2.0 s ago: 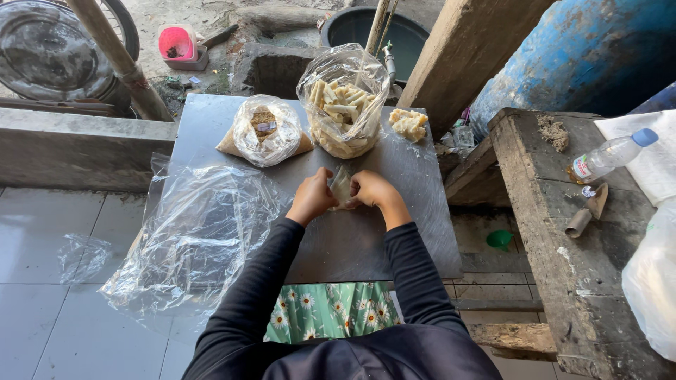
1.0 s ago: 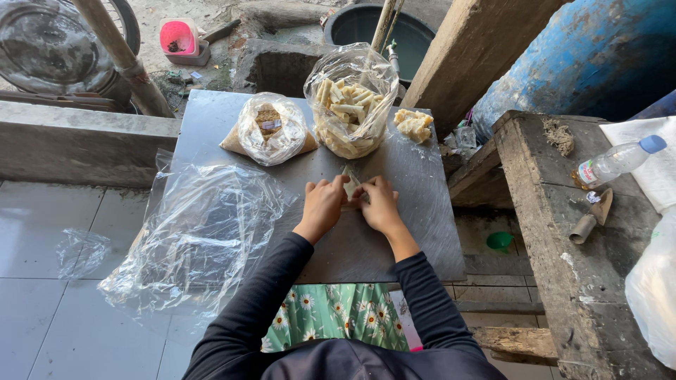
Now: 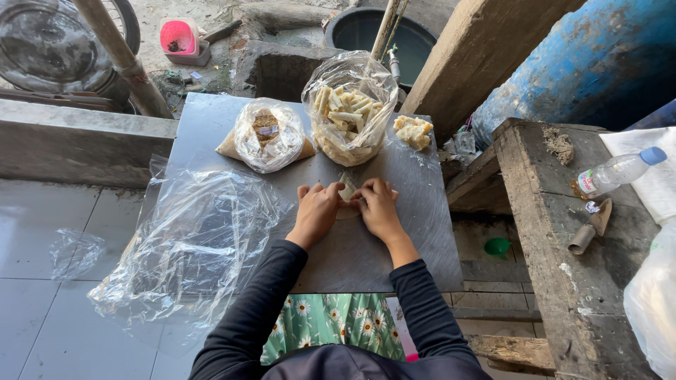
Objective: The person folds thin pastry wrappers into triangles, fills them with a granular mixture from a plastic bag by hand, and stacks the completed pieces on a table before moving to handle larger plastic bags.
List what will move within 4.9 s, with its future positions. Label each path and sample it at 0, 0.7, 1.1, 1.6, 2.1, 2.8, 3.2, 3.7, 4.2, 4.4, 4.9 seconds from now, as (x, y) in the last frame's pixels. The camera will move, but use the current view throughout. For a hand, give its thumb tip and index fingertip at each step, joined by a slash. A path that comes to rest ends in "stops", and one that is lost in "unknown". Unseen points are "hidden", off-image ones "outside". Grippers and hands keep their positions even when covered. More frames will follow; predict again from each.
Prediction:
small purple-white scoop: (267, 131) (267, 131) (267, 131) (267, 131) (267, 131) (267, 131) (267, 131) (265, 132) (263, 133) (262, 133) (280, 160)
left hand: (341, 197)/(342, 187) (340, 202)/(340, 196) (341, 206)/(341, 198) (339, 192)/(329, 176) (341, 200)/(340, 184) (326, 204)/(313, 187) (314, 210)/(309, 202) (317, 209)/(311, 201) (315, 213)/(317, 212) (317, 210)/(318, 208) (317, 210)/(311, 197)
right hand: (355, 203)/(354, 199) (353, 206)/(353, 202) (352, 208)/(353, 202) (349, 190)/(354, 188) (352, 190)/(353, 185) (326, 111)/(330, 98) (266, 132)/(264, 129) (268, 118)/(268, 120) (256, 132)/(256, 129) (262, 134)/(264, 131) (281, 166)/(282, 163)

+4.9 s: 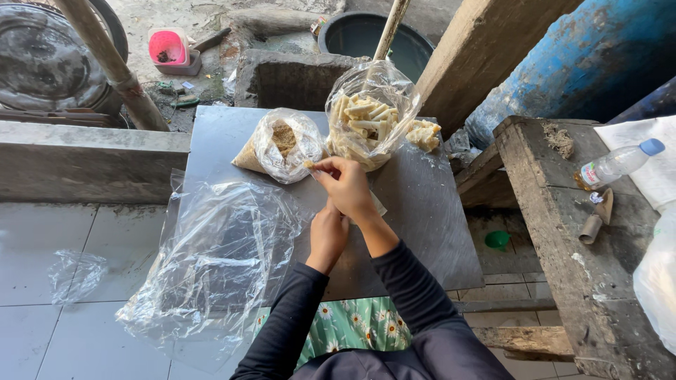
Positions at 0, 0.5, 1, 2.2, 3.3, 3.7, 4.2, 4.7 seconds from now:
thin triangular pastry wrapper: (376, 206) (376, 206) (376, 206) (371, 201) (369, 197) (368, 194) stops
small purple-white scoop: (311, 166) (366, 206) hidden (280, 139) stops
left hand: (347, 213)/(340, 201) (348, 215)/(342, 195) (349, 209)/(344, 194) (361, 210)/(352, 189) (364, 216)/(370, 200) (362, 208)/(364, 191) (357, 200)/(364, 191) (364, 200)/(351, 181)
right hand: (314, 172)/(314, 168) (375, 209)/(373, 205) (383, 210)/(384, 211) (386, 209)/(393, 202) (370, 217)/(369, 207) (369, 205)/(368, 202) stops

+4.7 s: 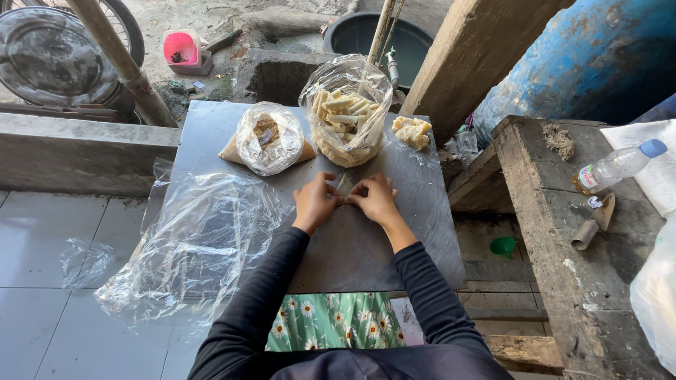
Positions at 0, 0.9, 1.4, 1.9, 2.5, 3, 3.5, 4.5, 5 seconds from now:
thin triangular pastry wrapper: (343, 191) (345, 200) (347, 209) (350, 223) (347, 212) hidden hidden hidden hidden
large crumpled clear plastic bag: (196, 249) (196, 249) (196, 249) (196, 249) (196, 249) (196, 249) (199, 244) (410, 258) (288, 250)
flat clear plastic sheet: hidden hidden hidden hidden hidden hidden hidden (283, 246) (275, 262)
left hand: (345, 196)/(333, 178) (339, 210)/(340, 195) (336, 210)/(334, 194) (341, 228)/(339, 214) (333, 195)/(318, 169) (208, 255)/(188, 238) (166, 256)/(127, 233) (274, 159)/(228, 110) (254, 126)/(241, 104)
right hand: (349, 199)/(355, 196) (351, 206)/(353, 202) (352, 213)/(355, 208) (355, 227)/(358, 224) (350, 196)/(352, 195) (346, 117)/(346, 115) (251, 249)/(261, 215) (423, 233)/(421, 220) (315, 233)/(303, 225)

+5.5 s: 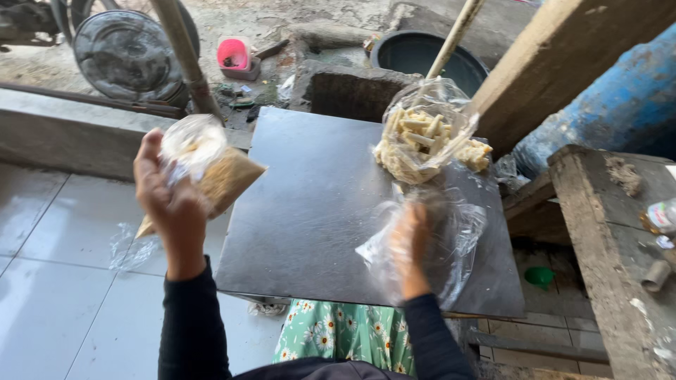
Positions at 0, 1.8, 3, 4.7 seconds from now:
plastic bag of brown granular filling: (203, 171) (102, 235) (330, 142) (330, 142)
large crumpled clear plastic bag: (423, 245) (219, 228) (322, 247) (276, 197)
left hand: (182, 173)/(163, 137) (63, 248)/(15, 218) (304, 158)/(276, 122) unknown
right hand: (395, 224)/(404, 211) (214, 205)/(211, 192) (353, 227)/(344, 202) outside

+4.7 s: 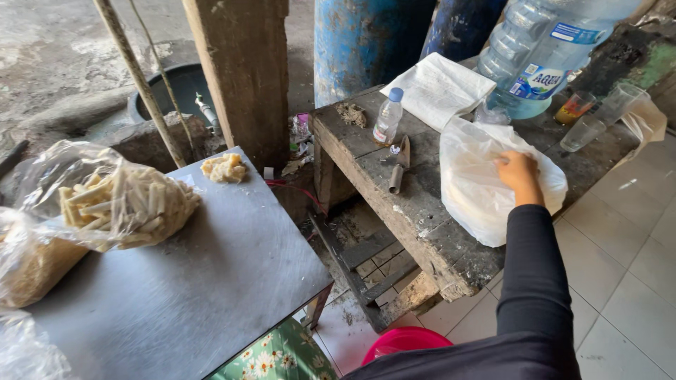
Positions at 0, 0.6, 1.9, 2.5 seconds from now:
white plastic bag of pastry wrappers: (496, 182) (483, 161) stops
right hand: (494, 160)/(499, 152) (420, 224)/(417, 213) (456, 158)/(458, 155) (492, 131)/(491, 131)

